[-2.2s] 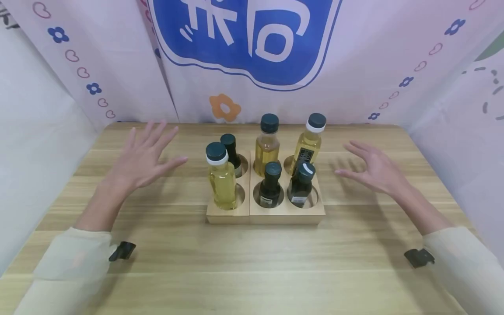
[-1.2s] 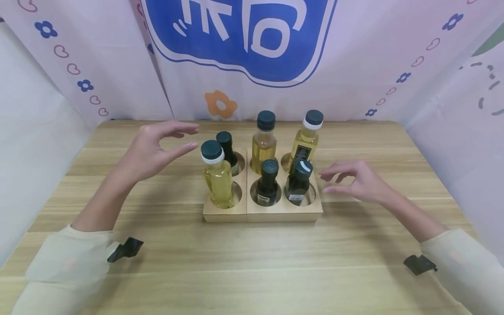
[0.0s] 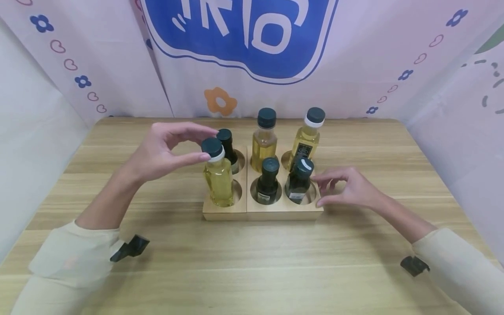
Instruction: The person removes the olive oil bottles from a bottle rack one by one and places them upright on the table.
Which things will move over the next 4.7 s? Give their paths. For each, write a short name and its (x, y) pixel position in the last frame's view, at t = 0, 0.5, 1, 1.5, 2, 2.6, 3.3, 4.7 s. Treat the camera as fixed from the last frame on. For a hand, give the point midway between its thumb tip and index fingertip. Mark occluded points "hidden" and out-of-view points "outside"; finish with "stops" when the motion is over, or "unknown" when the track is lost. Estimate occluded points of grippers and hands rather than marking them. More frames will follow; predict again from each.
clear bottle of yellow oil: (218, 175) (218, 175) (218, 175) (218, 175) (219, 174) (219, 172) (220, 167) (209, 147)
left hand: (205, 147) (207, 150) (209, 151) (210, 152) (212, 150) (211, 144) (210, 133) (191, 105)

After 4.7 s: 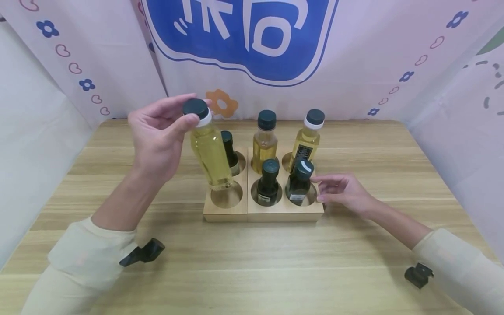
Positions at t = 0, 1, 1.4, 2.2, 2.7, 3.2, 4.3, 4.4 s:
clear bottle of yellow oil: (209, 149) (186, 139) (185, 136) (186, 135) (182, 131) (174, 128) (166, 125) (166, 125)
left hand: (191, 107) (162, 94) (163, 95) (165, 93) (161, 91) (152, 90) (140, 87) (140, 87)

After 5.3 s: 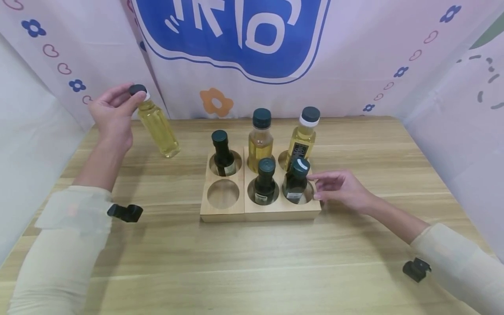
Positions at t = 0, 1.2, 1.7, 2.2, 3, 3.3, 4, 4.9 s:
left hand: (133, 88) (131, 81) (162, 91) (197, 113) (216, 134) stops

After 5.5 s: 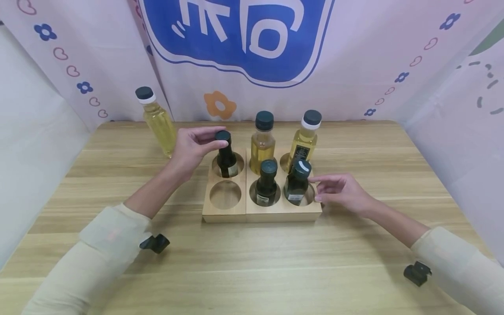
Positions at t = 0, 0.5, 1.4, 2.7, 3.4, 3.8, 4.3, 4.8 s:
small dark olive oil bottle: (226, 156) (223, 152) (207, 132) (196, 126) (197, 132) stops
left hand: (220, 135) (216, 127) (195, 101) (185, 100) (187, 108) stops

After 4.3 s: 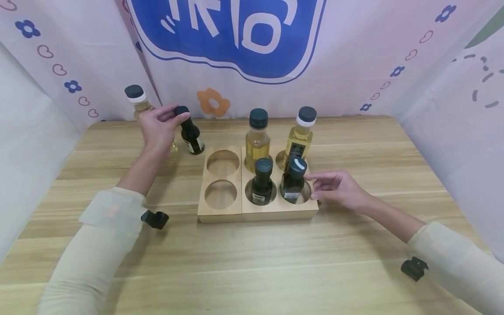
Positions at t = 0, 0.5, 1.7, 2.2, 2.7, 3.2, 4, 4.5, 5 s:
left hand: (178, 109) (180, 110) (186, 107) (212, 127) (237, 150) (253, 160) (262, 167) stops

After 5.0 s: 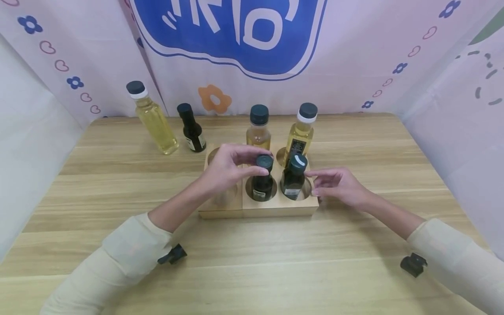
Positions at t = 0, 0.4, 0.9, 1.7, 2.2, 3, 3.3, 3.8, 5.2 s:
small dark olive oil bottle: (262, 179) (262, 180) (263, 179) (263, 177) (262, 174) (262, 168) (259, 164) (249, 158) (231, 141)
left hand: (263, 163) (263, 163) (263, 161) (263, 157) (262, 153) (261, 143) (257, 139) (246, 130) (224, 110)

